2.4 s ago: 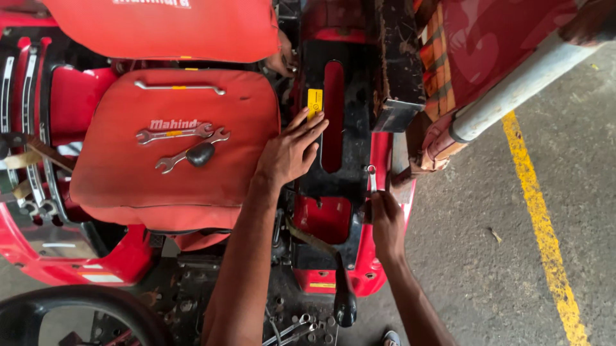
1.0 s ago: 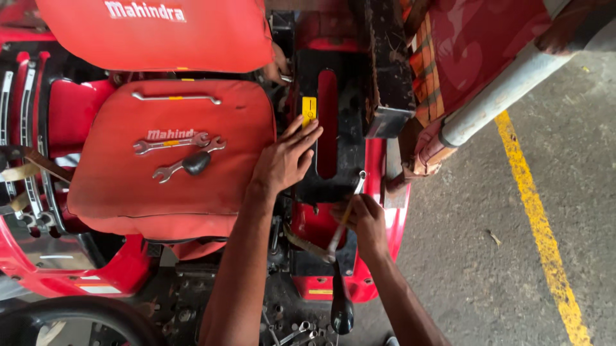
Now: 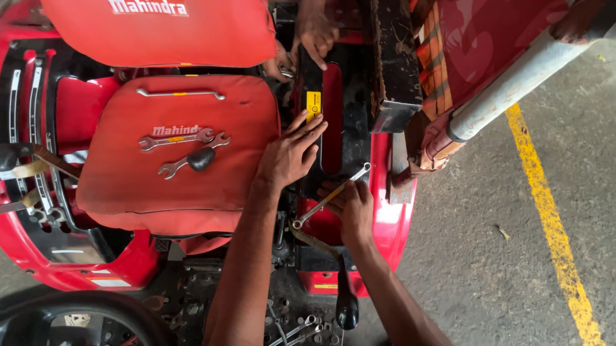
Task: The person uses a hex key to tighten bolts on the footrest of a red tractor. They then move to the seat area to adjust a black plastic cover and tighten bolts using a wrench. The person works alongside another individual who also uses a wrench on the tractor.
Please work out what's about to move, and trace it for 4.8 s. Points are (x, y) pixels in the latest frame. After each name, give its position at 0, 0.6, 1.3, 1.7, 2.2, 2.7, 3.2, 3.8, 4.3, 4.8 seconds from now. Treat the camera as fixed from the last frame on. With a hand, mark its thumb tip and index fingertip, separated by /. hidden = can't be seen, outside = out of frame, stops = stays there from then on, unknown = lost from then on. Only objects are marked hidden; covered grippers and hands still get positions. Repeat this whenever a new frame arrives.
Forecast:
long silver ring wrench with yellow band: (332, 195) (379, 204) (328, 190) (376, 201) (329, 189) (327, 185) (354, 211) (324, 179) (366, 202) (351, 207)
left hand: (314, 147)/(324, 122) (315, 146)/(325, 121) (314, 147)/(324, 122) (314, 147)/(323, 123) (314, 147)/(324, 122) (314, 146)/(325, 122) (315, 145)/(325, 122) (314, 142)/(325, 122) (311, 130)/(323, 121) (313, 131)/(324, 119)
right hand: (352, 182)/(341, 182) (374, 193)/(367, 196) (355, 178)/(344, 175) (369, 191)/(366, 191) (358, 180)/(345, 178) (357, 178)/(349, 177) (365, 188)/(353, 191) (349, 173)/(339, 172) (364, 185)/(356, 189) (365, 183)/(355, 181)

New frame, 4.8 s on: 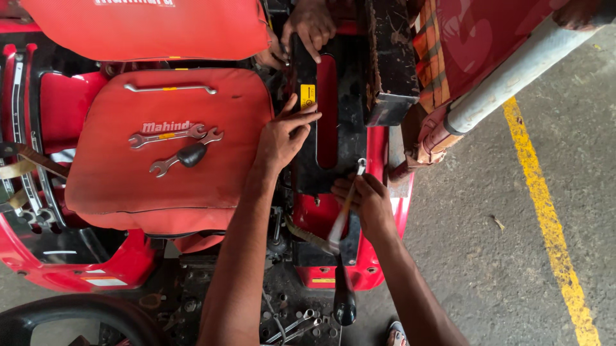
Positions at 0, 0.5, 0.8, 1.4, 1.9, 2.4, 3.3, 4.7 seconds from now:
long silver ring wrench with yellow band: (347, 202) (320, 168) (319, 163) (379, 200) (320, 185) (372, 194) (320, 175) (379, 193)
left hand: (308, 125)/(319, 113) (304, 130)/(318, 107) (301, 125)/(310, 97) (298, 117)/(307, 92) stops
right hand: (361, 178)/(351, 176) (349, 164)/(341, 161) (352, 164)/(343, 159) (375, 183)/(365, 188) (349, 172)/(340, 169) (369, 179)/(360, 185) (351, 168)/(341, 166) (380, 190)/(377, 197)

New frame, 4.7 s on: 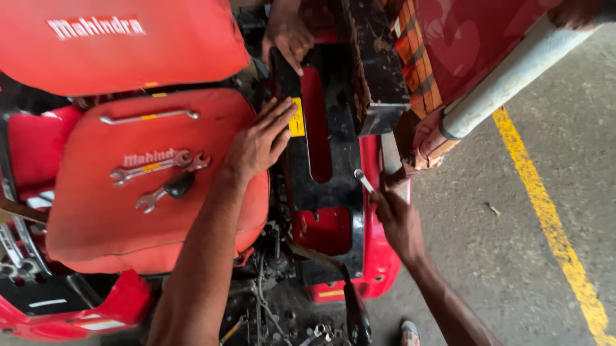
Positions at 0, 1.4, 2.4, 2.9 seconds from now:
long silver ring wrench with yellow band: (378, 202) (324, 213) stops
left hand: (288, 131)/(294, 105) (366, 169)/(363, 174) (356, 156)/(351, 152) (353, 153)/(348, 152)
right hand: (379, 199)/(376, 205) (337, 234)/(341, 228) stops

